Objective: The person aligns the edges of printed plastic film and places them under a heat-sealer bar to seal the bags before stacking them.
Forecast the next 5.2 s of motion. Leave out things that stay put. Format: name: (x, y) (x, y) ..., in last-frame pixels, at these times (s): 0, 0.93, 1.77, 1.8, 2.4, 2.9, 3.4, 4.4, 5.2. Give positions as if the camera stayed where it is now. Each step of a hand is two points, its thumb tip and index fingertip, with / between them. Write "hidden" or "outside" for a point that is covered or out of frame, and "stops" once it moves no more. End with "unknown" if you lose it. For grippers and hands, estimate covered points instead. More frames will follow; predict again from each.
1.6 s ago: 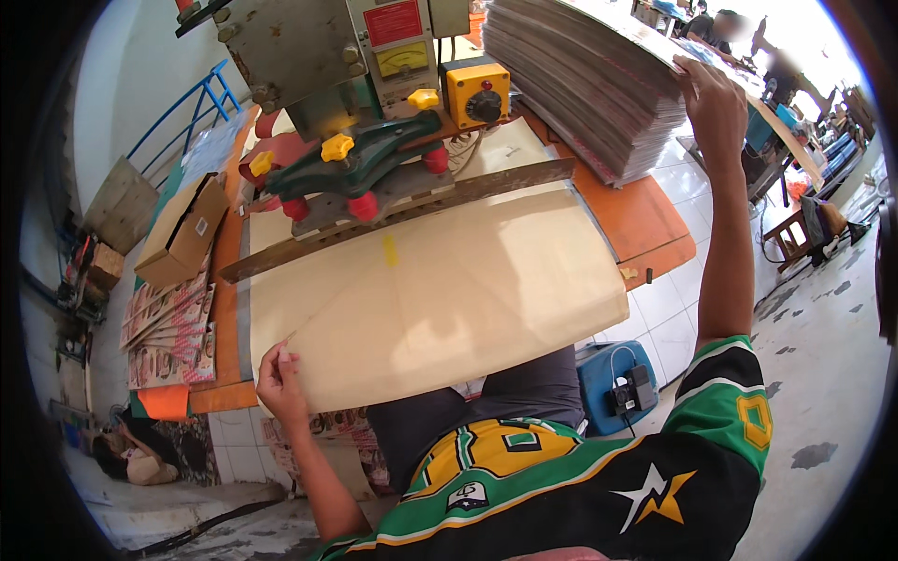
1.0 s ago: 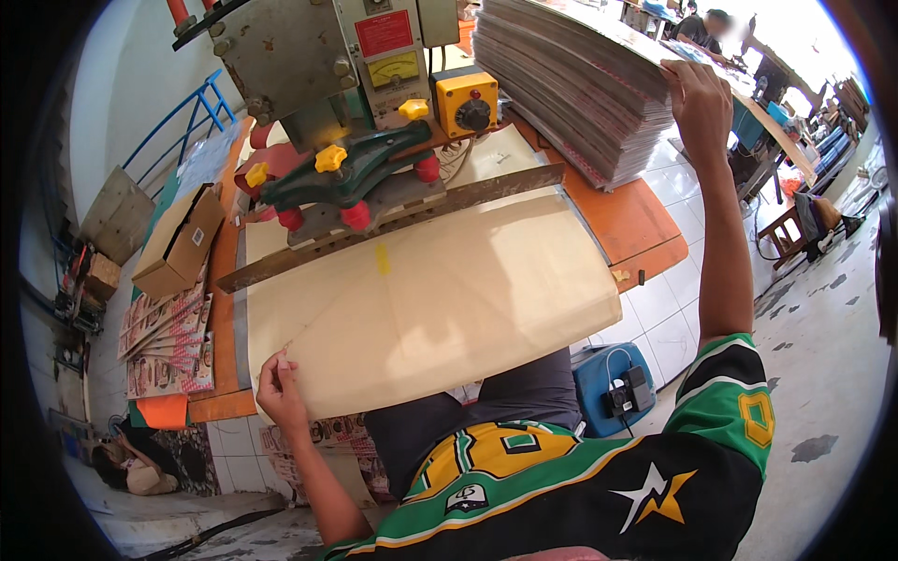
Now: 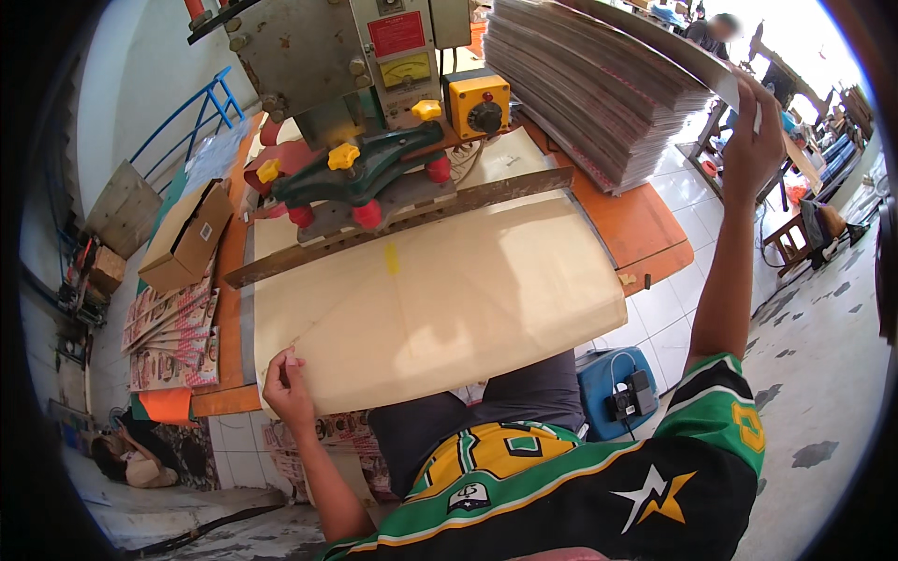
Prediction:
long printed card strip in clear plastic sleeve: (662, 41) (679, 73) (689, 72) (683, 69) (480, 285) (415, 299) (419, 293) (423, 301) (414, 268)
left hand: (289, 357)/(291, 350) (290, 357)/(293, 352) (289, 357)/(291, 352) (289, 357)/(292, 352) (293, 360)/(299, 335) (252, 352)/(251, 349) (241, 344)/(240, 340) (268, 351)/(249, 327) (280, 302)/(279, 293)
right hand: (743, 90)/(739, 74) (794, 154)/(789, 150) (773, 216)/(769, 204) (772, 225)/(768, 211) (681, 235)/(671, 210) (577, 244)/(568, 235) (583, 235)/(571, 223) (566, 250)/(565, 228) (542, 219)/(541, 211)

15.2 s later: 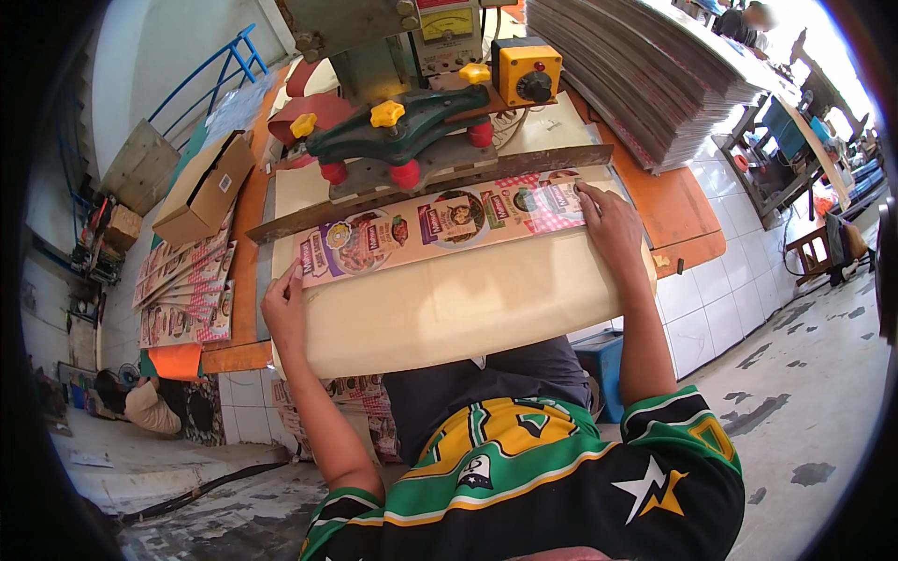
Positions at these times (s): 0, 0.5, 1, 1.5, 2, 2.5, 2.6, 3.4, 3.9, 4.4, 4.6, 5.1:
left hand: (298, 271)/(294, 260) (298, 270)/(294, 260) (298, 269)/(294, 259) (298, 268)/(295, 257) (301, 256)/(296, 241) (300, 256)/(297, 241) (300, 256)/(297, 241) (298, 252)/(289, 242) (290, 253)/(286, 246) stops
right hand: (585, 196)/(584, 186) (584, 197)/(584, 187) (585, 196)/(584, 187) (583, 194)/(581, 182) (577, 188)/(578, 177) (579, 188)/(579, 175) (578, 188)/(579, 176) (578, 189)/(580, 173) (585, 187)/(599, 154) (587, 189)/(595, 162) stops

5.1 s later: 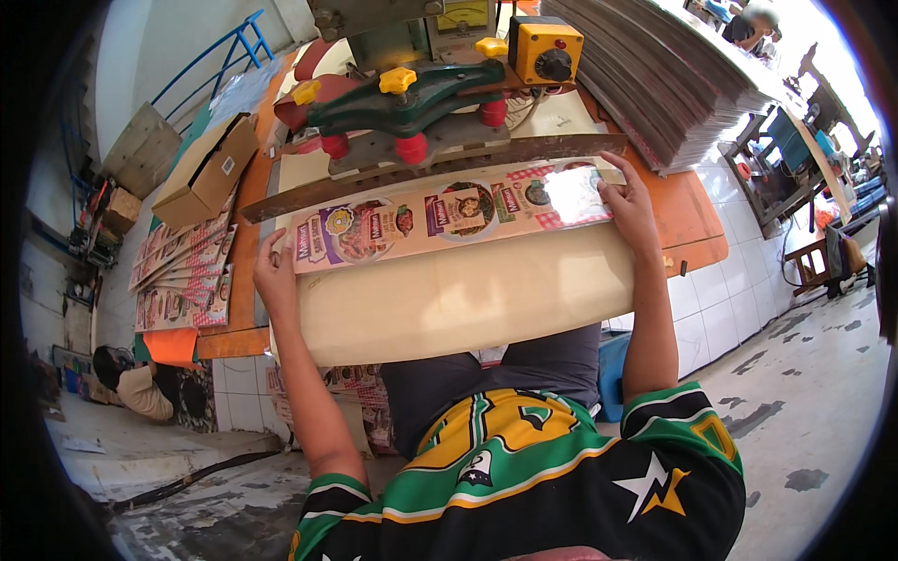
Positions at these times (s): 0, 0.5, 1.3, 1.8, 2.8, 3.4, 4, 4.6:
long printed card strip in clear plastic sleeve: (445, 213) (449, 224) (440, 211) (431, 228) (431, 245) (431, 246) (428, 244) (409, 239)
left hand: (288, 242)/(283, 232) (277, 262)/(270, 254) (255, 264)/(258, 261) (254, 262)/(259, 266) (228, 285)/(244, 290) (226, 289)/(241, 281) (227, 290)/(240, 279) (228, 283)/(225, 276)
right hand: (600, 187)/(603, 157) (614, 190)/(596, 169) (617, 197)/(608, 190) (595, 208)/(592, 211) (629, 190)/(611, 187) (632, 193)/(621, 191) (574, 228)/(567, 214) (550, 225)/(548, 213)

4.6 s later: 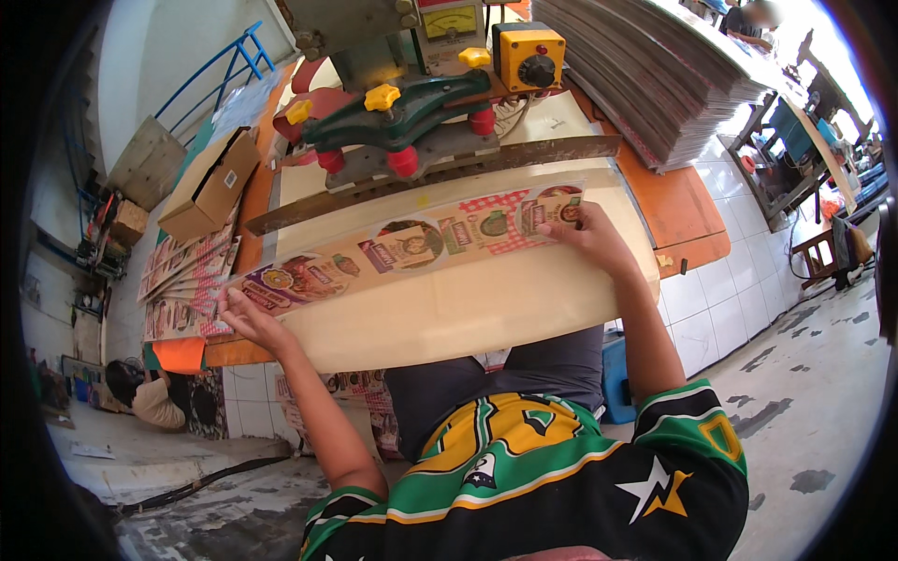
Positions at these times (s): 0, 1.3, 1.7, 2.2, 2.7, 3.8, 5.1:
long printed card strip in clear plastic sleeve: (404, 248) (400, 274) (403, 276) (404, 277) (402, 277) (398, 269) (512, 256)
left hand: (232, 296)/(229, 289) (554, 241)/(534, 209) (564, 231)/(551, 226) (566, 228)/(566, 221) (563, 230)/(563, 226) (497, 178)/(522, 193) (149, 352)/(153, 343)
right hand: (543, 228)/(542, 217) (526, 250)/(515, 247) (527, 254)/(518, 253) (530, 254)/(523, 251) (532, 255)/(525, 247) (521, 252)/(511, 247) (665, 232)/(659, 224)

